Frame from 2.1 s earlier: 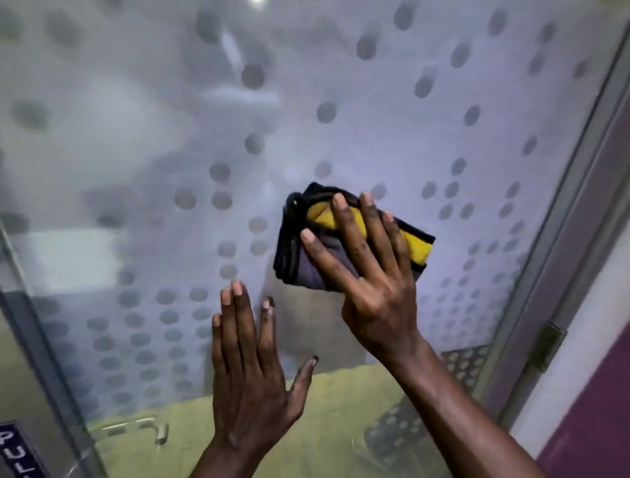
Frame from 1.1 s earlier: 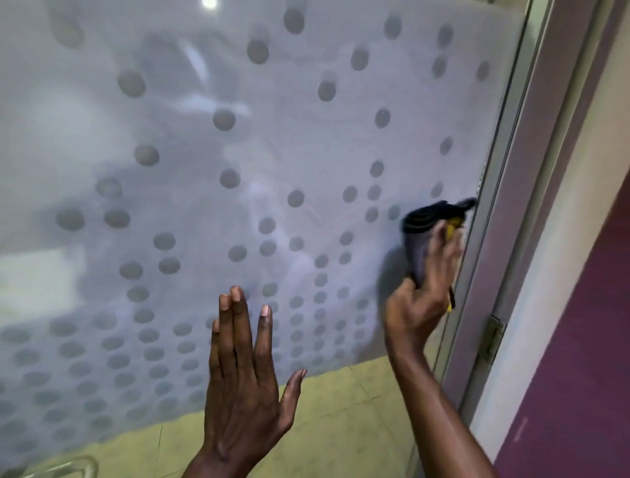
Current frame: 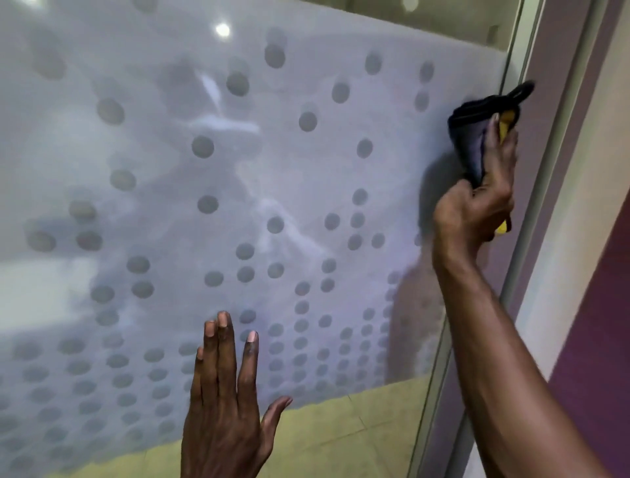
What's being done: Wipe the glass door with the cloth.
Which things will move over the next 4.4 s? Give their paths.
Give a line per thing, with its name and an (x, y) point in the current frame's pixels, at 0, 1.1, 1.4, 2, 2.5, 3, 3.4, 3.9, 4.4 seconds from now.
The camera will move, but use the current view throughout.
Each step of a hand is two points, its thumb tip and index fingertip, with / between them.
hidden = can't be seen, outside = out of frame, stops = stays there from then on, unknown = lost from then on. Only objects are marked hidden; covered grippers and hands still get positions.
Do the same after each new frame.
grey and yellow cloth: (484, 153) (180, 85) outside outside (23, 232) (99, 178) (196, 340) (247, 62) (299, 334)
left hand: (290, 391)/(248, 332) (165, 411)/(52, 356) (141, 432)/(30, 369) unknown
right hand: (461, 202)/(492, 126) (158, 135)/outside outside unknown

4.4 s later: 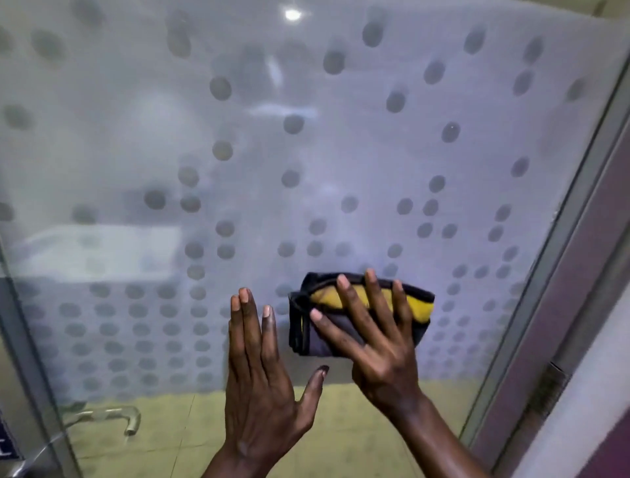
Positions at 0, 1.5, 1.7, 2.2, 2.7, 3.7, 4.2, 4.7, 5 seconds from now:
grey and yellow cloth: (360, 313) (522, 174) (547, 133) (501, 300) (442, 322) (97, 360) outside outside outside
left hand: (321, 363)/(264, 307) (390, 358)/(347, 304) (389, 358)/(346, 304) (358, 367)/(326, 315) (236, 394)/(172, 338) outside/(36, 371) outside outside outside
right hand: (352, 324)/(320, 299) (519, 184)/(501, 157) (546, 148)/(523, 119) (503, 338)/(494, 283) (405, 353)/(446, 299) (96, 419)/(81, 323) outside outside outside

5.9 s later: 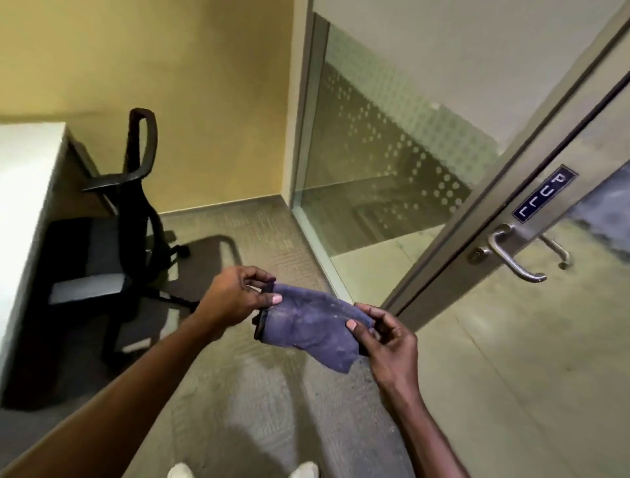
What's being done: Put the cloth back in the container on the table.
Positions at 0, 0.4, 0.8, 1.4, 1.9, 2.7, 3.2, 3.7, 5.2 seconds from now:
grey and yellow cloth: (311, 325) (178, 338) (80, 351) outside outside outside outside stops
left hand: (281, 304)/(273, 288) (135, 315)/(123, 325) (39, 359)/(22, 344) outside outside outside outside outside outside
right hand: (350, 325)/(356, 311) (213, 329)/(221, 310) (111, 330)/(128, 308) (5, 344)/(18, 336) outside outside outside outside outside

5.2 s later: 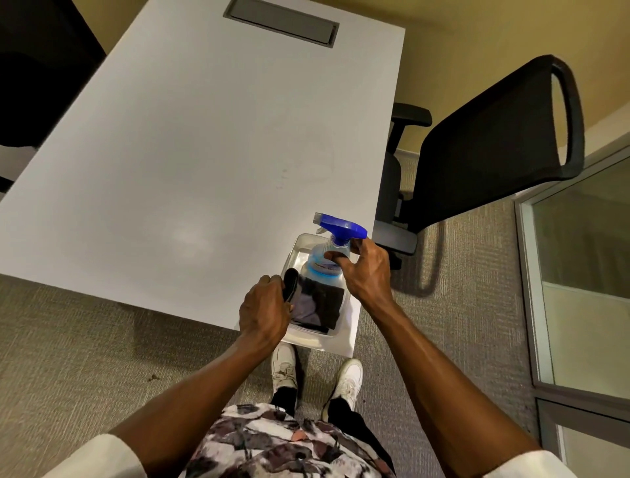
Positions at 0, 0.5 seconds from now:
right hand: (330, 252)/(351, 239) (346, 275)/(367, 246)

